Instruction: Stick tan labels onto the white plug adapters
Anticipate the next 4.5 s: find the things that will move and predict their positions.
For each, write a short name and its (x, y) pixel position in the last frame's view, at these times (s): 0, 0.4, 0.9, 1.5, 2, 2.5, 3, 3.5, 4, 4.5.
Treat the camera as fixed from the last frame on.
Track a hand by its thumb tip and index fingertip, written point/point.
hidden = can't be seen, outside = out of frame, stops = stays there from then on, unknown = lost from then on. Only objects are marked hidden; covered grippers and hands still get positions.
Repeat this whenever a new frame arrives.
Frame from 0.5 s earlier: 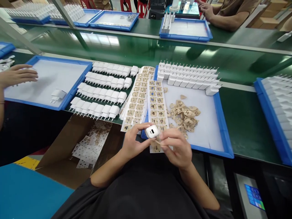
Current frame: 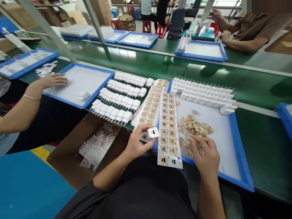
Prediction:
white plug adapter: (153, 133) (101, 101) (81, 91) (85, 96) stops
white plug adapter: (174, 90) (174, 90) (174, 90) (174, 90) (174, 90) (174, 90) (176, 88) (177, 132) (173, 142) (175, 145)
sheet of tan labels: (168, 127) (168, 127) (168, 127) (168, 127) (168, 127) (174, 127) (178, 126) stops
tan label: hidden hidden hidden hidden hidden (174, 150) (177, 153) (183, 154) (177, 156) (178, 148)
left hand: (152, 138)/(152, 128) (106, 101)/(99, 96) (85, 92)/(80, 91) (123, 107)/(121, 100) (163, 152)/(170, 149) (168, 145)/(172, 140) (174, 92)/(179, 89) (175, 137)/(175, 122) (173, 149)/(174, 135) (174, 153)/(179, 139)
right hand: (192, 139)/(190, 135) (190, 142)/(189, 138) (190, 142)/(189, 136) (169, 158)/(169, 151) (173, 156)/(171, 155) (182, 158)/(181, 159) (185, 158)/(183, 159) (189, 156)/(190, 157) (183, 153)/(183, 153) (185, 146)/(184, 147)

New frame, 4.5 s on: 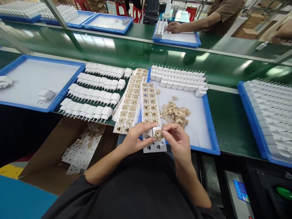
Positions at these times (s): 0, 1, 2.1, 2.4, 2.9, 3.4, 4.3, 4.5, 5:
white plug adapter: (156, 131) (154, 133) (155, 131) (154, 129) (185, 132) (210, 144) stops
left hand: (155, 139)/(158, 125) (155, 140)/(157, 128) (157, 140)/(156, 130) (155, 136)/(153, 124) (160, 138)/(163, 126) (154, 133)/(157, 128) (154, 145)/(157, 135) (155, 144)/(160, 132) (156, 132)/(162, 123)
right hand: (164, 131)/(164, 132) (160, 129)/(165, 123) (160, 133)/(159, 132) (175, 127)/(175, 123) (184, 136)/(196, 121) (207, 144)/(220, 133) (161, 140)/(159, 138) (163, 137)/(160, 138) (163, 144)/(162, 144)

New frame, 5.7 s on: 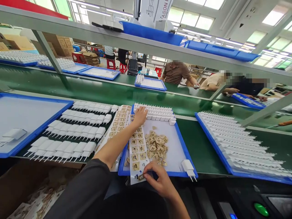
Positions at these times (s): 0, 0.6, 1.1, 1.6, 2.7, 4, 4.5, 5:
white plug adapter: (144, 115) (140, 161) (141, 161) (141, 162) (140, 160) (147, 160) (180, 164) (178, 165)
tan label: (141, 176) (142, 177) (145, 167) (142, 164) (141, 164) hidden hidden hidden
left hand: (145, 118)/(148, 113) (137, 162)/(140, 154) (141, 170)/(141, 155) (141, 171)/(143, 156) (142, 169)/(140, 161) (145, 168)/(146, 154) (140, 163)/(143, 155) (139, 163)/(142, 158)
right hand: (145, 174)/(144, 175) (147, 173)/(146, 173) (150, 162)/(149, 164) (147, 159)/(147, 160) (143, 161)/(143, 158) (147, 169)/(150, 151) (177, 162)/(182, 152) (172, 127)/(176, 121)

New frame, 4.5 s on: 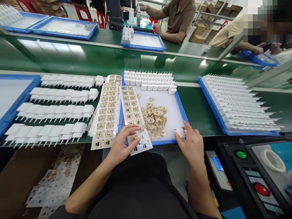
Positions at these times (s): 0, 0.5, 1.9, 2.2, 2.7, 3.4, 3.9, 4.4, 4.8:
white plug adapter: (172, 90) (172, 90) (125, 136) (129, 134) (128, 132) (127, 135) (125, 136) stops
tan label: hidden hidden hidden hidden (140, 137) (137, 135) (136, 135) (134, 135) (134, 136)
left hand: (138, 138)/(141, 130) (137, 138)/(140, 133) (132, 137)/(131, 136) (135, 138)/(132, 136) (133, 136)/(131, 126) (135, 140)/(131, 129) stops
right hand: (177, 132)/(183, 122) (173, 96)/(178, 88) (139, 146)/(137, 138) (138, 146)/(136, 144) (145, 134)/(144, 133) (142, 132)/(141, 131) (141, 130)/(141, 131) (139, 131)/(139, 131) (137, 131)/(138, 133)

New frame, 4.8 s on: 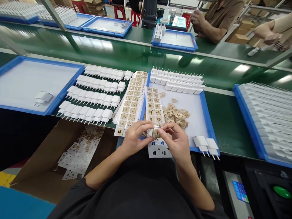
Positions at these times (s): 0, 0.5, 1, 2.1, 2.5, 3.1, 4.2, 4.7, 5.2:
white plug adapter: (154, 131) (154, 131) (154, 133) (154, 134) (154, 132) (160, 130) (193, 141) stops
tan label: hidden hidden hidden hidden hidden hidden hidden (160, 137) (160, 146)
left hand: (155, 136)/(154, 127) (154, 135)/(153, 128) (157, 135)/(154, 130) (156, 137)/(154, 132) (156, 137)/(154, 129) (160, 137)/(161, 124) (156, 148)/(160, 136) (156, 139)/(161, 132) (162, 107)/(164, 102)
right hand: (160, 129)/(161, 131) (160, 128)/(162, 127) (156, 131)/(156, 128) (160, 132)/(157, 130) (159, 135)/(158, 135) (164, 139)/(167, 124) (161, 143)/(163, 136) (164, 139)/(162, 140) (166, 141)/(164, 145)

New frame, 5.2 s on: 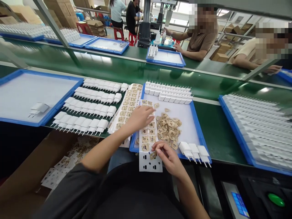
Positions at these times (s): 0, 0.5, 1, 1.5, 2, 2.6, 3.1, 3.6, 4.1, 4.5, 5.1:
white plug adapter: (162, 97) (162, 96) (150, 132) (149, 139) (150, 140) (149, 140) (150, 141) (148, 138) stops
tan label: (153, 155) (157, 153) (156, 153) (151, 150) (152, 142) (150, 141) (150, 142) (148, 140) (149, 145) (149, 145) hidden
left hand: (154, 117)/(157, 111) (162, 98)/(164, 95) (144, 131)/(146, 128) (149, 145)/(149, 131) (151, 147)/(152, 134) (151, 147)/(152, 134) (151, 147)/(152, 136) (150, 146)/(147, 136) (150, 146)/(149, 143) (150, 147)/(148, 142) (148, 146)/(145, 135)
right hand: (158, 149)/(157, 153) (162, 148)/(159, 150) (160, 149)/(159, 149) (156, 146)/(157, 146) (158, 138)/(157, 138) (156, 139)/(156, 138) (152, 140)/(154, 139) (150, 143)/(151, 136) (151, 141)/(152, 139) (153, 142)/(151, 139) (168, 131)/(169, 125)

